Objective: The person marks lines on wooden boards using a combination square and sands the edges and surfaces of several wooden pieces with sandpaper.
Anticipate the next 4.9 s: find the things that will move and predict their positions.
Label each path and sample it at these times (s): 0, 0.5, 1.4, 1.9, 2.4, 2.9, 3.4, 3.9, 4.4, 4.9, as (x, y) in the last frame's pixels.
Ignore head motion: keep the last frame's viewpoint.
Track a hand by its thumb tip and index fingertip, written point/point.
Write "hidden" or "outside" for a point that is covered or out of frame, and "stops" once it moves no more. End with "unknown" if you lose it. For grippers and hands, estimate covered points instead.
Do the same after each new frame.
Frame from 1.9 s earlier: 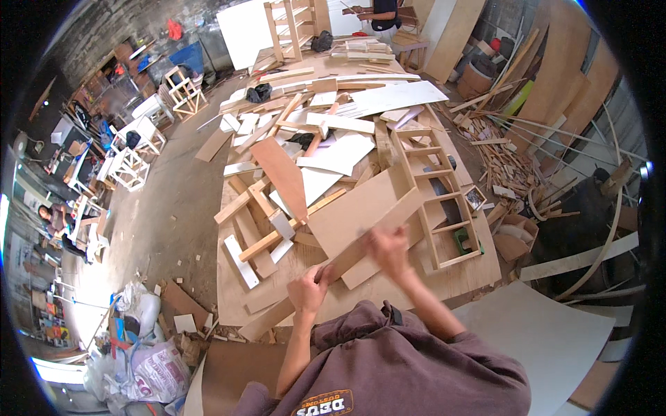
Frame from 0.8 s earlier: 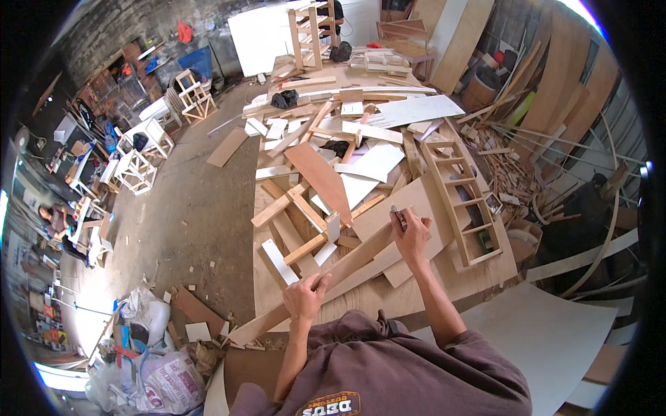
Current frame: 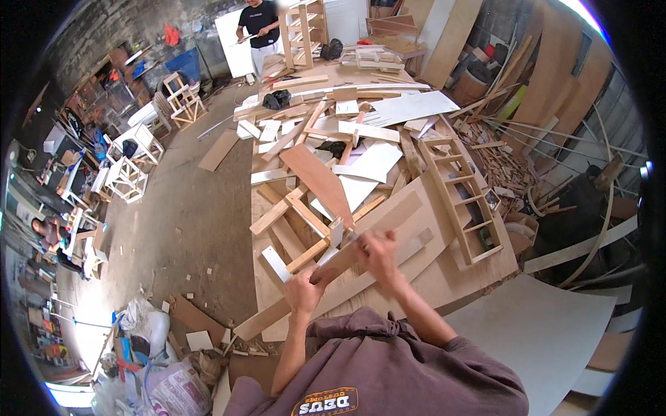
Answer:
long plywood strip: (331, 268) (342, 263) (321, 264) (335, 273) (335, 280) (342, 266) (347, 252) (356, 260) stops
folded piece of sandpaper: (356, 239) (367, 244) (364, 244) (378, 236) (372, 246) (414, 224) (422, 213) (432, 211) (382, 264) (369, 265)
left hand: (334, 273)/(321, 269) (344, 274)/(325, 266) (323, 268)/(315, 264) (325, 281)/(324, 277) (328, 289)/(323, 280) (331, 290)/(324, 265) (335, 282)/(326, 254) (337, 290)/(335, 259) (340, 296)/(339, 266) (344, 289)/(341, 261)
right hand: (359, 243)/(362, 243) (369, 247)/(371, 243) (369, 251)/(370, 248) (375, 238)/(380, 233) (370, 249)/(375, 246) (408, 223)/(414, 214) (418, 209)/(423, 206) (423, 219)/(425, 219) (382, 265)/(382, 261) (378, 270)/(373, 257)

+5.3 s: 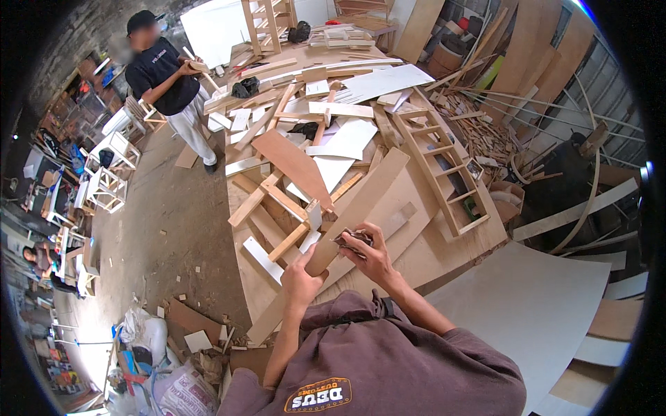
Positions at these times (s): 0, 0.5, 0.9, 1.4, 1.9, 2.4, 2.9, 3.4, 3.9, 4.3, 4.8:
long plywood strip: (333, 241) (337, 239) (335, 240) (340, 240) (344, 241) (343, 246) (345, 248) (335, 251) (343, 245) (349, 248) (352, 234)
folded piece of sandpaper: (349, 239) (362, 223) (366, 214) (372, 206) (359, 233) (400, 184) (377, 208) (355, 235) (409, 181) (413, 195) (349, 249)
left hand: (326, 271)/(315, 241) (330, 270)/(320, 241) (329, 271)/(319, 241) (326, 280)/(320, 251) (317, 287)/(316, 264) (316, 293)/(321, 272) (321, 291)/(322, 273) (308, 293)/(309, 272) (311, 285)/(314, 264) (318, 288)/(320, 269) (330, 277)/(336, 259)
right hand: (344, 251)/(345, 234) (363, 231)/(364, 222) (367, 223)/(367, 214) (374, 217)/(371, 205) (365, 240)/(356, 236) (397, 196)/(396, 187) (378, 218)/(373, 209) (362, 239)/(356, 234) (410, 189)/(409, 179) (407, 212)/(403, 203) (358, 254)/(350, 249)

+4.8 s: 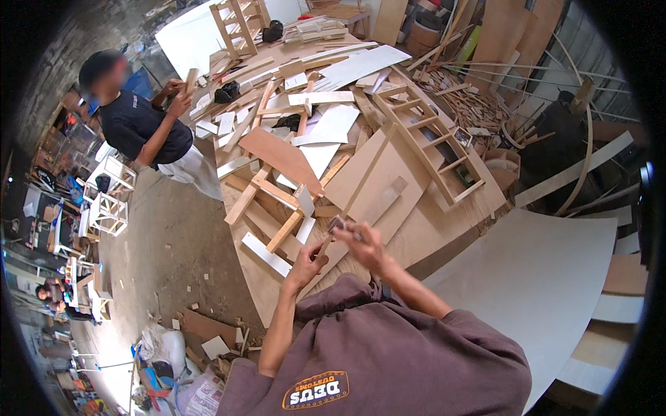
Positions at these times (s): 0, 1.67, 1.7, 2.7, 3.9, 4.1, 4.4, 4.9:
long plywood strip: (343, 213) (306, 212) (301, 210) (327, 212) (327, 195) (314, 197) (309, 195) (296, 210)
folded piece of sandpaper: (338, 226) (350, 205) (364, 198) (407, 230) (336, 123) stops
left hand: (327, 259)/(331, 240) (310, 229)/(313, 230) (305, 227)/(311, 228) (340, 235)/(318, 213) (310, 228)/(301, 208) (276, 240)/(257, 220) (246, 246)/(222, 227) (237, 253)/(189, 247)
right hand: (351, 231)/(341, 227) (351, 203)/(348, 193) (357, 196)/(356, 184) (408, 221)/(407, 217) (360, 181)/(341, 168) (369, 178)/(354, 159) (375, 175)/(364, 153) (365, 188)/(355, 166)

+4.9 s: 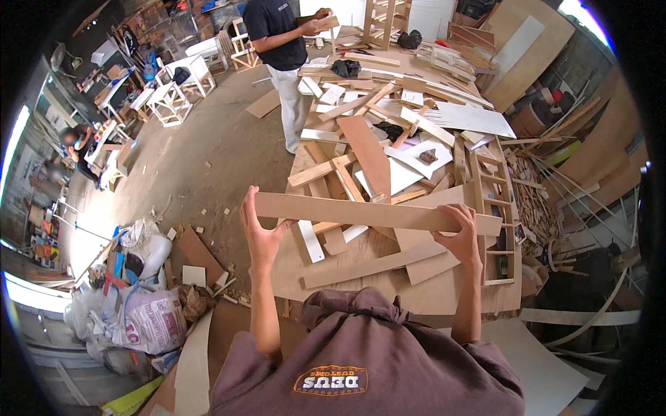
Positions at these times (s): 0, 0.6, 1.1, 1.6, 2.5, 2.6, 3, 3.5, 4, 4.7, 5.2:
long plywood strip: (375, 214) (316, 254) (310, 248) (332, 189) (346, 190) (344, 192) (389, 185) (475, 274) (508, 249) (477, 157) (475, 159)
long plywood strip: (377, 265) (377, 265) (377, 265) (377, 265) (377, 265) (377, 265) (377, 265) (377, 265) (381, 262) (456, 175) (475, 165)
left hand: (295, 218)/(255, 186) (270, 290)/(258, 284) (272, 293)/(264, 287) (318, 236)/(319, 221) (352, 217)/(355, 215) (351, 223)/(354, 219) (338, 250)/(342, 246) (390, 271)/(392, 270) (424, 260)/(422, 247) (497, 168)/(487, 168) (515, 170)/(508, 151)
right hand: (437, 231)/(440, 209) (344, 259)/(344, 254) (343, 262)/(340, 255) (366, 227)/(358, 225) (369, 234)/(386, 208) (369, 240)/(383, 216) (402, 244)/(409, 235) (464, 304)/(468, 302) (498, 277)/(503, 271) (489, 236)/(492, 215) (452, 238)/(453, 214)

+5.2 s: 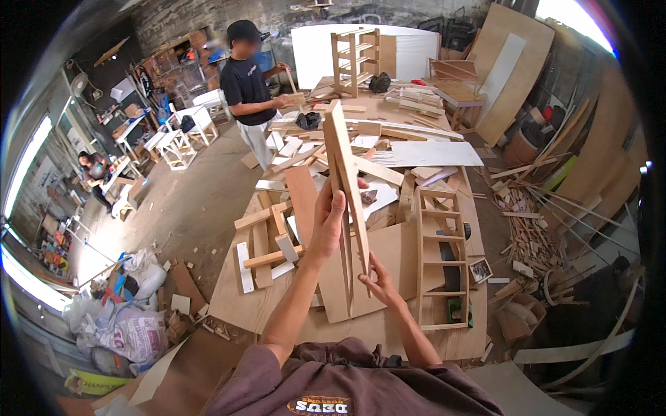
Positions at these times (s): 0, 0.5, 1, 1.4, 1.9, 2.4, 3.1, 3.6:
long plywood strip: (351, 192) (348, 185) (347, 195) (366, 203) (327, 202) (318, 214) (286, 237) (313, 274)
long plywood strip: (338, 198) (332, 185) (331, 194) (350, 201) (315, 205) (304, 218) (280, 244) (310, 278)
left hand: (339, 193)/(354, 175) (332, 209)/(334, 178) (315, 208)/(324, 171) (337, 201)/(329, 157) (284, 183)/(290, 158) (267, 200)/(278, 170) (203, 221)/(249, 193) (219, 247)/(248, 232)
right hand: (357, 277)/(367, 253) (335, 271)/(344, 242) (333, 277)/(339, 251) (336, 279)/(344, 256) (329, 276)/(337, 257) (316, 264)/(329, 235) (295, 265)/(308, 240) (344, 305)/(352, 284)

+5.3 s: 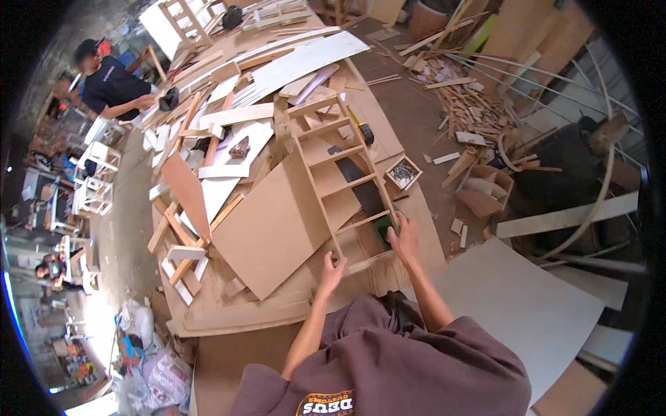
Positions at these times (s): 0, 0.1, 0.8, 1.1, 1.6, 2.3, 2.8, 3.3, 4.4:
long plywood strip: (260, 311) (260, 311) (260, 311) (246, 307) (257, 302) (262, 255) (245, 260) (182, 258) (148, 211)
long plywood strip: (234, 286) (234, 286) (234, 286) (234, 286) (234, 286) (240, 283) (221, 293) (136, 359) (107, 309)
left hand: (340, 259)/(329, 252) (346, 259)/(334, 253) (289, 317)/(287, 317) (272, 311)/(264, 315) (267, 308)/(251, 317) (250, 276)/(235, 285) (200, 301)/(204, 301) (95, 368)/(96, 364) (40, 294)/(34, 249)
right hand: (389, 232)/(397, 216) (390, 230)/(398, 213) (329, 282)/(316, 272) (304, 303)/(288, 289) (294, 300)/(286, 293) (304, 261)/(318, 244) (296, 272)/(293, 251) (254, 287)/(252, 271) (223, 271)/(217, 246)

